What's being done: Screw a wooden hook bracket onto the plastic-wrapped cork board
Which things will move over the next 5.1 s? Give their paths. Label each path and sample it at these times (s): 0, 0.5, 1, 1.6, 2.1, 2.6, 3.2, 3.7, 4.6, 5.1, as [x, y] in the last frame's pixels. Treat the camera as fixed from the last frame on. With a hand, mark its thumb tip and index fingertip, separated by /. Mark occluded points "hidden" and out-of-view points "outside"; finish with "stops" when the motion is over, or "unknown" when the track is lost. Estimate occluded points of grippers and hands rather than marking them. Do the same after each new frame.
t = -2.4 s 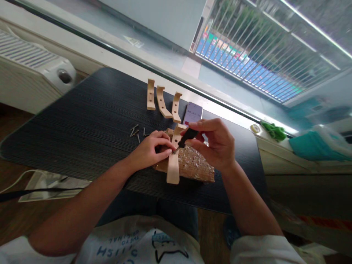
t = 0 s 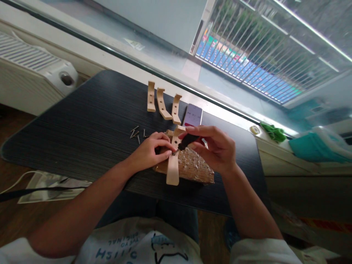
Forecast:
right hand: [189, 146]/[185, 131] [185, 146]/[184, 130] [181, 146]/[186, 130] [181, 141]/[187, 128] [193, 146]/[189, 135] [190, 150]/[185, 136] [186, 150]/[187, 138] [182, 150]/[190, 135] [180, 147]/[191, 134] [192, 146]/[190, 137]

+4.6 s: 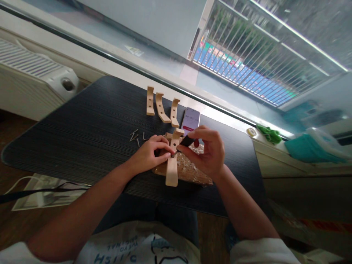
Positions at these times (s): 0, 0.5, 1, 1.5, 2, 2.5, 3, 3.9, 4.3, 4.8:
black and red screwdriver: [186, 142] [184, 143] [185, 144] [185, 145] [188, 140] [192, 140] [193, 142] [191, 146] stops
right hand: [178, 149]/[188, 136] [189, 148]/[187, 139] [190, 149]/[188, 139] [187, 150]/[187, 141] [185, 149]/[189, 140] [184, 148]/[192, 140] [184, 149]/[192, 142] [194, 147]/[184, 139] [194, 151]/[183, 141] [191, 152]/[186, 141]

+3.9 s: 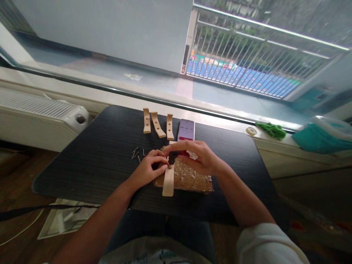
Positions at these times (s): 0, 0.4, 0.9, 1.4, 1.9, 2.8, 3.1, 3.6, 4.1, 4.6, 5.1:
black and red screwdriver: [173, 157] [175, 158] [175, 156] [176, 156] [176, 154] [166, 158] [167, 159] [168, 160] [169, 159] [170, 155] [171, 156]
right hand: [177, 158]/[166, 153] [177, 161]/[165, 155] [175, 162]/[168, 153] [172, 165]/[170, 154] [169, 163]/[172, 151] [171, 161]/[161, 154] [173, 162]/[164, 155] [172, 165]/[166, 158] [169, 167]/[165, 157] [166, 161]/[166, 154] [166, 163]/[164, 155]

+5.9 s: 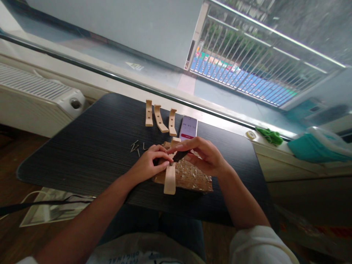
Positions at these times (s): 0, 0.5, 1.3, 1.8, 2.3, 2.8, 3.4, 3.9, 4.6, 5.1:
right hand: [184, 158]/[176, 151] [184, 161]/[178, 153] [177, 161]/[181, 147] [176, 160]/[183, 148] [175, 160]/[182, 148] [182, 156]/[181, 149] [184, 157]/[179, 146] [182, 158]/[171, 149] [179, 159]/[172, 147] [178, 159]/[173, 146]

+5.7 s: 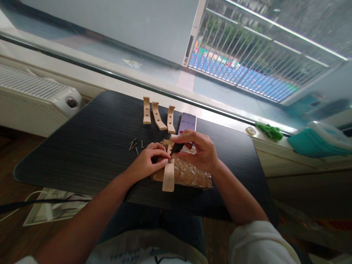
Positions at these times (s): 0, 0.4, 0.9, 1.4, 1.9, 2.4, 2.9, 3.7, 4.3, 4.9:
right hand: [173, 156]/[170, 141] [172, 157]/[171, 142] [170, 156]/[174, 143] [173, 157]/[175, 146] [181, 154]/[174, 148] [179, 156]/[170, 148] [176, 157]/[172, 146] [173, 163]/[174, 146] [172, 154]/[175, 143] [183, 151]/[173, 147]

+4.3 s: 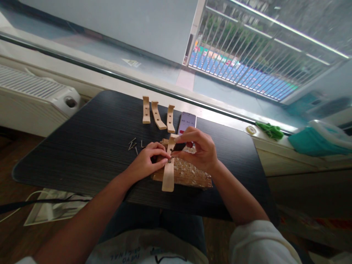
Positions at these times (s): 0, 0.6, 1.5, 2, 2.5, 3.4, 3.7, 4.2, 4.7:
right hand: [171, 154]/[174, 142] [183, 151]/[173, 146] [182, 153]/[173, 143] [179, 156]/[175, 144] [175, 157]/[177, 144] [173, 156]/[176, 146] [176, 154]/[173, 144] [179, 151]/[171, 142] [178, 153]/[164, 146]

